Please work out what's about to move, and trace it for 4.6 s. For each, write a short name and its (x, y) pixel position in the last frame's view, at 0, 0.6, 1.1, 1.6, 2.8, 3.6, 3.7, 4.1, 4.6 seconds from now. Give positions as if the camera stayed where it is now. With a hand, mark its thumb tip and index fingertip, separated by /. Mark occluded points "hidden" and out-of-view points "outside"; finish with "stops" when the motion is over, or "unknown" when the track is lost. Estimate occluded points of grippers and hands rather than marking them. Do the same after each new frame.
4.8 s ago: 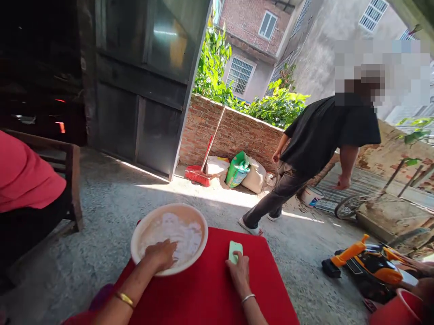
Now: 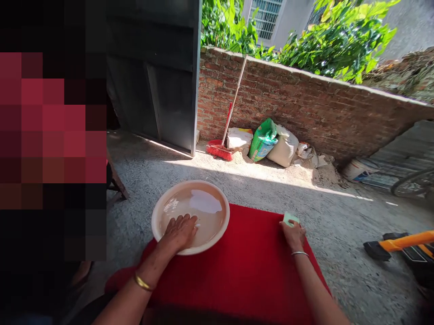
light green scrub brush: (292, 221) (292, 219) (265, 210) (257, 219) (289, 263) (312, 295) (297, 294) (319, 317) (302, 305)
right hand: (280, 220)/(285, 217) (286, 223)/(287, 219) (259, 217)/(262, 211) (249, 224)/(253, 219) (273, 265)/(280, 262) (298, 304)/(302, 294) (288, 307)/(292, 294) (300, 324)/(305, 310) (297, 324)/(298, 309)

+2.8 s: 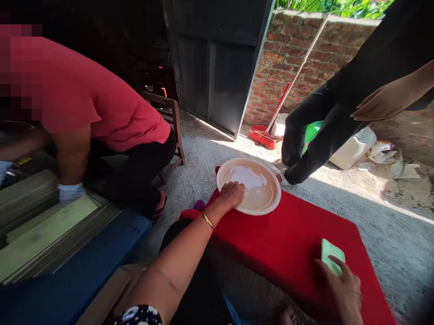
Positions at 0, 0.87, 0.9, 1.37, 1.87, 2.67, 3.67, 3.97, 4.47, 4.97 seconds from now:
light green scrub brush: (333, 257) (356, 294) (337, 285) (362, 313) (345, 295) (367, 288) (223, 266) (279, 240) (236, 249) (369, 292)
right hand: (314, 253)/(320, 254) (337, 293)/(342, 289) (325, 290)/(330, 283) (337, 307)/(343, 301) (335, 305)/(337, 296) (346, 277)/(352, 280) (229, 288)/(224, 267) (271, 247)/(274, 238) (241, 266)/(237, 245) (350, 284)/(355, 284)

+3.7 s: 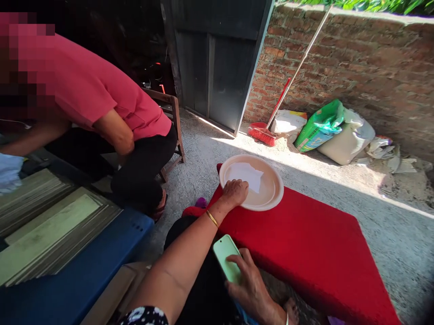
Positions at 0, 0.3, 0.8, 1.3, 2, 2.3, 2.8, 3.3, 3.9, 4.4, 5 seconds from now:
light green scrub brush: (229, 260) (284, 235) (242, 244) (375, 285) (343, 249) (269, 220) (292, 204) (359, 226) (308, 195) (348, 208) (280, 194)
right hand: (236, 281)/(230, 261) (277, 242)/(279, 234) (247, 260)/(243, 240) (355, 278)/(360, 278) (331, 245)/(336, 246) (267, 231)/(267, 220) (282, 208)/(286, 204) (346, 223)/(353, 225) (302, 198)/(305, 196) (339, 209)/(341, 208) (279, 200)/(281, 195)

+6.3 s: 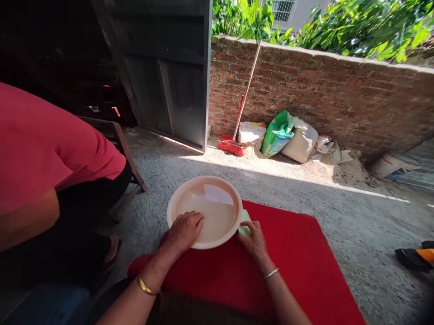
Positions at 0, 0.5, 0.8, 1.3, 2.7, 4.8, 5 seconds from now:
light green scrub brush: (244, 223) (293, 236) (241, 239) (212, 269) (333, 300) (354, 307) (297, 312)
left hand: (199, 222)/(203, 224) (201, 220)/(204, 220) (200, 219)/(204, 218) (200, 219)/(205, 218) (189, 215)/(193, 211) (221, 245)/(225, 231) (219, 243)/(222, 232)
right hand: (240, 233)/(241, 226) (284, 241)/(290, 238) (238, 253)/(239, 243) (212, 287)/(212, 268) (314, 298)/(321, 298) (339, 313)/(342, 307) outside/(298, 309)

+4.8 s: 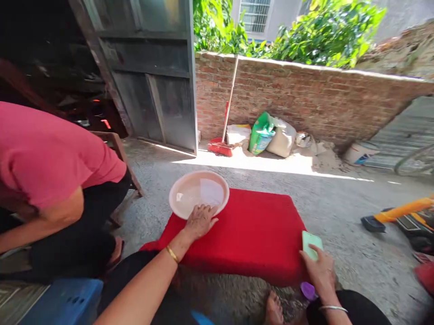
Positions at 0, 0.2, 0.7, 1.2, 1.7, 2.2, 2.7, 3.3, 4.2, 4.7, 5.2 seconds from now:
light green scrub brush: (312, 246) (272, 255) (325, 247) (326, 242) (290, 243) (268, 259) (276, 241) (272, 260) (306, 230) (289, 213) (291, 205)
left hand: (216, 218)/(218, 209) (214, 217)/(216, 210) (209, 214)/(212, 211) (205, 213)/(206, 209) (205, 213)/(205, 209) (206, 214)/(206, 210) (208, 214)/(208, 211) stops
right hand: (302, 252)/(306, 249) (278, 266)/(274, 253) (321, 251)/(320, 246) (323, 245)/(318, 240) (294, 256)/(290, 241) (277, 271)/(271, 255) (277, 255)/(273, 242) (277, 277)/(270, 261) (295, 235)/(294, 229) (283, 222)/(284, 213) (280, 210)/(280, 204)

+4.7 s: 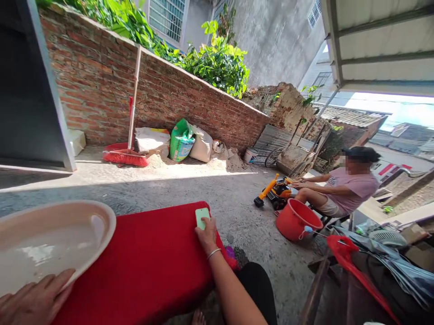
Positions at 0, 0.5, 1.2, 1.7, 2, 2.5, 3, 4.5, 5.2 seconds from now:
light green scrub brush: (203, 219) (204, 210) (200, 204) (178, 198) (189, 198) (159, 224) (183, 260) hidden (202, 236)
right hand: (198, 232)/(198, 221) (194, 220)/(195, 213) (191, 207)/(197, 206) (174, 206)/(175, 203) (185, 203)/(185, 204) (153, 236)/(156, 228) (180, 278)/(182, 264) unknown

